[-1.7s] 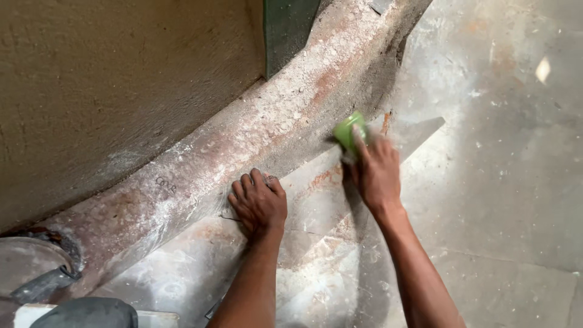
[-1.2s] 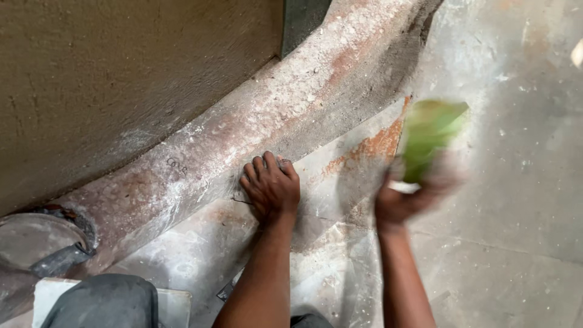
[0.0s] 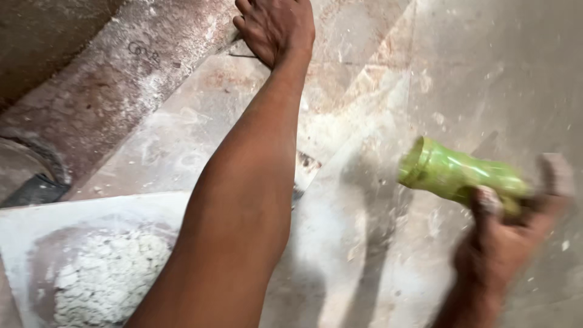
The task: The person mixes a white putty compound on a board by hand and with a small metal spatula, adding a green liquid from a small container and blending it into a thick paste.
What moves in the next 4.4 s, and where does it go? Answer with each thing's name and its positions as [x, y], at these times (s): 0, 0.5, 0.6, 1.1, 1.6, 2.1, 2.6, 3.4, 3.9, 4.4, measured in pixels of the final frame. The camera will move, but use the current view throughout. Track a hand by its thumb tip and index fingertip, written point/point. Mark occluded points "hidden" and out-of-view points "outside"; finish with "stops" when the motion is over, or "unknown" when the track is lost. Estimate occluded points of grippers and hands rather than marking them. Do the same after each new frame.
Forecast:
green cut plastic bottle: [463, 178] [499, 297] [423, 287] outside [357, 314] [368, 305] [404, 322] outside outside outside
right hand: [494, 189]/[535, 172] [456, 275]/[508, 292] [450, 286]/[487, 292] outside outside [382, 325]/[415, 295] [428, 326]/[458, 314] outside outside outside

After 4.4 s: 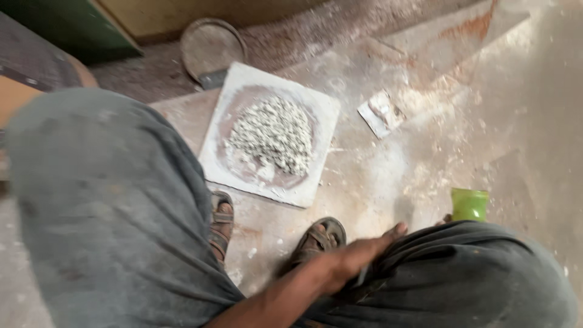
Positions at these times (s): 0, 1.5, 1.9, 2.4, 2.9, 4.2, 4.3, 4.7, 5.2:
green cut plastic bottle: [469, 208] [172, 179] outside outside outside outside hidden hidden hidden
large orange bucket with half lid: [32, 77] [32, 77] [32, 77] [32, 77] outside outside outside outside outside
left hand: [399, 232]/[398, 245] [111, 225]/[6, 87] unknown
right hand: [484, 177]/[499, 153] [190, 133]/[176, 91] outside outside outside outside outside outside outside

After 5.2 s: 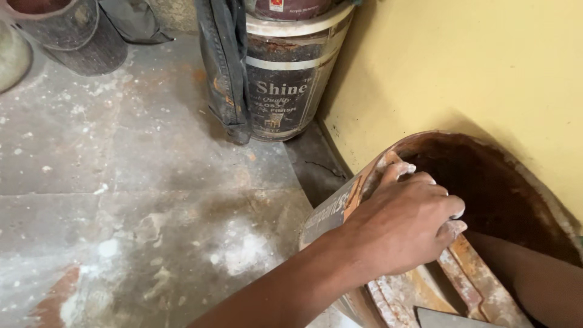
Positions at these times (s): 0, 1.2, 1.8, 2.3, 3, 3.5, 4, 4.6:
large orange bucket with half lid: [446, 241] [417, 241] [413, 250] [384, 279] stops
left hand: [447, 231]/[446, 225] [447, 238]/[440, 232] [450, 242]/[436, 225] outside outside outside outside outside
right hand: [378, 169]/[377, 163] [400, 203]/[404, 197] outside outside outside outside outside outside

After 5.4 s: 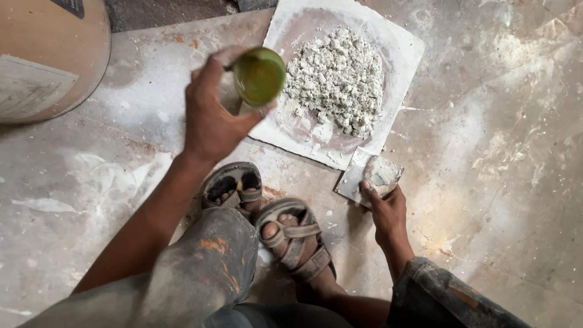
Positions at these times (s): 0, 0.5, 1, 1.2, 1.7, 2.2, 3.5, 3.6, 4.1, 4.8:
green cut plastic bottle: [258, 78] [205, 46] [204, 57] stops
putty-stained metal spatula: [369, 179] [372, 172] [358, 165] [361, 170] [383, 173] [368, 167] [383, 172] [368, 165] [370, 169] [358, 164]
left hand: [277, 108]/[247, 55] [225, 71]/[172, 44] [269, 121]/[254, 98] [277, 129]/[259, 99] [296, 162]/[287, 111] [298, 163]/[286, 111] [304, 162]/[282, 105] [302, 162]/[283, 106] [302, 161]/[282, 106] [305, 162]/[284, 110]
right hand: [364, 182]/[367, 182] [363, 177]/[368, 175] [355, 173]/[356, 175] [360, 174]/[356, 178] [377, 176]/[376, 178] [367, 174]/[365, 174] [375, 174]/[368, 178] [373, 171]/[365, 176] [369, 175]/[361, 178] [354, 167]/[349, 173]

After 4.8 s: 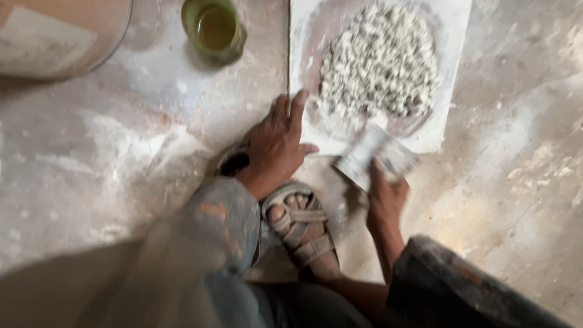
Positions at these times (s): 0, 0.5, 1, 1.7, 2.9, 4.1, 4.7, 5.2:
putty-stained metal spatula: [375, 159] [379, 169] [376, 168] [375, 149] [380, 140] [391, 147] [476, 88] [488, 26]
left hand: [317, 149]/[301, 90] [313, 147]/[300, 93] [312, 148]/[299, 91] [313, 146]/[302, 94] [313, 145]/[301, 93] [310, 142]/[301, 91] [306, 138]/[288, 88] [303, 149]/[304, 88]
right hand: [370, 160]/[363, 164] [381, 170]/[372, 178] [376, 173]/[367, 179] [376, 154]/[368, 159] [384, 149]/[376, 153] [384, 144]/[375, 151] [476, 94]/[467, 101] [493, 33]/[484, 32]

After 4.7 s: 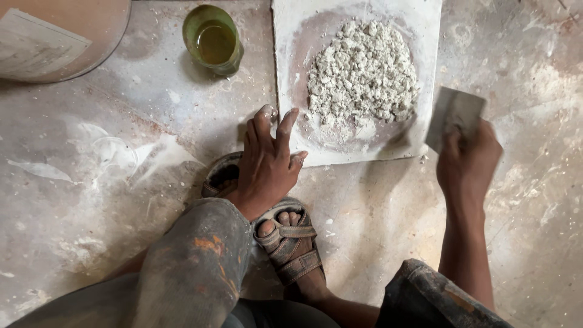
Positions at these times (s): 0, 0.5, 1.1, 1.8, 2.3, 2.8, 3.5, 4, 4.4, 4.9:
putty-stained metal spatula: [454, 121] [461, 71] [439, 3] [324, 15] [307, 65] [326, 129] [329, 135] [352, 125] [401, 101] [442, 52]
square white board with putty: [355, 77] [355, 77] [355, 77] [365, 65] stops
left hand: [304, 155]/[294, 108] [301, 166]/[307, 109] [294, 160]/[306, 105] [301, 156]/[300, 102] [283, 142]/[269, 104] [279, 140]/[264, 97] [289, 140]/[279, 101] [294, 143]/[287, 102] [240, 104]/[192, 74] [245, 63]/outside
right hand: [454, 126]/[446, 132] [465, 77]/[459, 76] [441, 11]/[436, 21] [341, 2]/[323, 7] [319, 65]/[312, 81] [332, 131]/[317, 138] [340, 136]/[305, 142] [416, 119]/[360, 142] [411, 93]/[390, 97] [443, 73]/[448, 65]

